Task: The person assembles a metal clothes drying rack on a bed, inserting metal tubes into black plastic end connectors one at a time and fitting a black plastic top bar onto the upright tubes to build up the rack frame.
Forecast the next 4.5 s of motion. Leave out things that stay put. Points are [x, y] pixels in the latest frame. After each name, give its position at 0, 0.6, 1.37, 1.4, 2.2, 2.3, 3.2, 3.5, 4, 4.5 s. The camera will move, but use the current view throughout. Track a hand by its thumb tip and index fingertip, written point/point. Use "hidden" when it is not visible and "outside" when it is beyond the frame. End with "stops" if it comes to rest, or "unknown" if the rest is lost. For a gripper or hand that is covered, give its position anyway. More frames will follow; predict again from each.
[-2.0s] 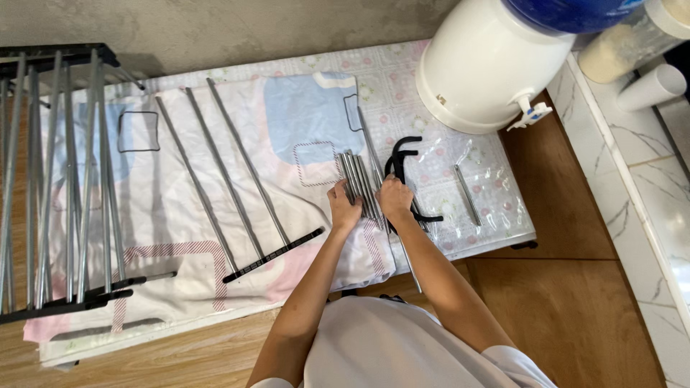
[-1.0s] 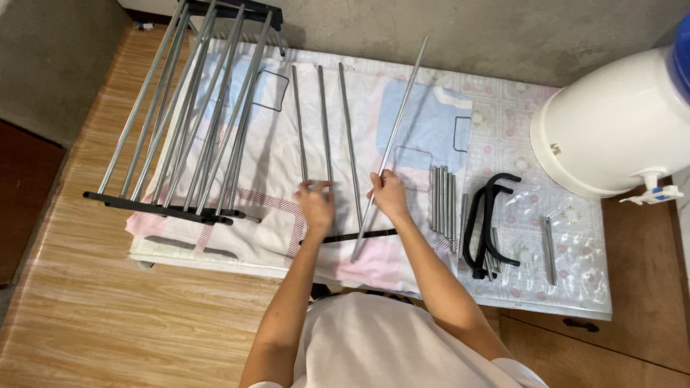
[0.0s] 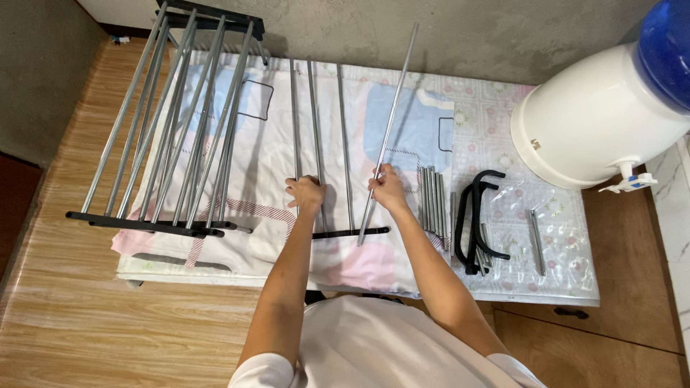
long metal tube: [387, 136] [417, 105] [407, 107] [407, 107] [415, 87] [417, 86] [413, 96] [397, 100] [384, 112] [411, 115]
rack section of metal tubes in a black connector: [318, 151] [319, 86] [285, 118] [285, 116] [326, 74] [333, 73] [342, 77] [334, 80] stops
left hand: [327, 186]/[319, 183] [330, 154]/[322, 149] [322, 153]/[298, 134] [322, 152]/[297, 131] [354, 152]/[345, 143] [355, 152]/[347, 141] [353, 160]/[350, 152] [349, 160]/[345, 152] [348, 161]/[342, 151] [393, 150]/[394, 144]
right hand: [369, 178]/[373, 169] [372, 146]/[371, 147] [358, 148]/[356, 150] [357, 148]/[355, 150] [380, 147]/[386, 139] [382, 148]/[389, 133] [380, 160]/[385, 156] [374, 160]/[380, 157] [369, 163]/[372, 162] [371, 174]/[384, 153]

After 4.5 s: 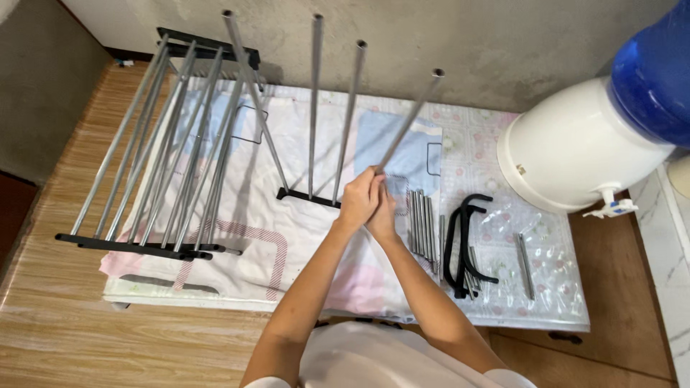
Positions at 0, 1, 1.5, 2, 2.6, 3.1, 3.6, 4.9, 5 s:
long metal tube: [397, 142] [392, 125] [390, 127] [406, 120] [369, 192] stops
rack section of metal tubes in a black connector: [314, 116] [314, 116] [317, 110] [323, 110] [332, 195] stops
curved black plastic handle: [465, 237] [465, 237] [465, 237] [465, 237] [465, 237] [465, 237] [465, 237] [476, 227] [475, 226]
left hand: [379, 176]/[380, 170] [380, 163]/[377, 165] [324, 162]/[298, 152] [323, 167]/[316, 166] [328, 217]/[310, 204] [346, 229]/[328, 204] [355, 216]/[340, 199] [462, 247]/[462, 247] [453, 244]/[455, 247]
right hand: [359, 198]/[372, 178] [363, 186]/[376, 167] [368, 187]/[369, 186] [375, 186]/[380, 171] [366, 217]/[375, 200] [367, 225]/[371, 206] [371, 223]/[378, 207] [474, 235]/[479, 235] [471, 233]/[478, 233]

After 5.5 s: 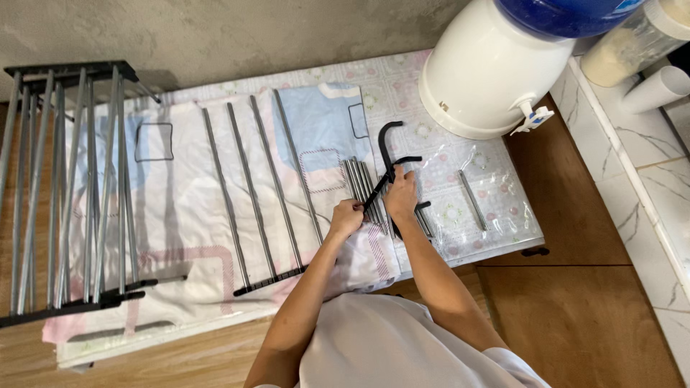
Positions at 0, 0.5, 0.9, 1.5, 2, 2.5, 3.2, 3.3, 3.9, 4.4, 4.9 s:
long metal tube: [301, 176] [301, 176] [301, 176] [294, 174] [280, 120] [236, 70] [213, 112] [196, 154] stops
rack section of metal tubes in a black connector: [262, 191] [262, 191] [262, 191] [261, 189] [243, 144] [204, 109] [191, 119] [188, 117] [170, 129] [171, 139] [166, 148]
black plastic end bar: [376, 191] [336, 181] [306, 183] [288, 169] [285, 133] [262, 119] [243, 113] [233, 117] [177, 70] [145, 54] [126, 46]
curved black plastic handle: [388, 165] [384, 177] [346, 195] stops
left hand: [360, 204]/[363, 203] [336, 189]/[343, 184] [305, 193]/[308, 187] [220, 196]/[211, 188] [211, 168]/[195, 158] [176, 175]/[163, 163] [131, 151]/[107, 131] [128, 149]/[97, 131] [108, 129]/[110, 117] [119, 134]/[104, 131] [99, 137]/[97, 136]
right hand: [390, 186]/[396, 165] [374, 185]/[382, 174] [299, 187]/[304, 183] [281, 168]/[286, 169] [283, 148]/[288, 144] [266, 144]/[271, 129] [249, 136]/[260, 123] [242, 132]/[255, 120] [176, 107]/[167, 87] [155, 119]/[125, 112] [126, 98]/[89, 89]

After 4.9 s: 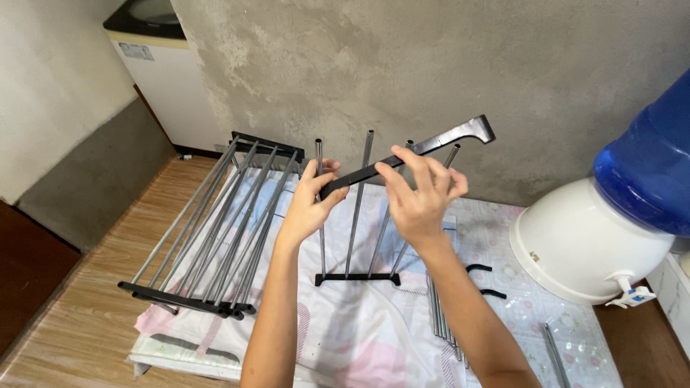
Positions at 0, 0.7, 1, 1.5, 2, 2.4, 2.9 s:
black plastic end bar: [408, 154] [418, 154] [433, 136] [387, 130] stops
left hand: [346, 191]/[341, 190] [348, 155]/[317, 128] [327, 144]/[326, 125] [324, 145]/[314, 130] [319, 142]/[313, 127] [316, 142]/[303, 121] [315, 139]/[303, 121]
right hand: [388, 177]/[382, 168] [399, 159]/[396, 142] [410, 137]/[407, 114] [372, 136]/[359, 116] [376, 137]/[354, 122] [376, 137]/[353, 124] [371, 139]/[350, 126]

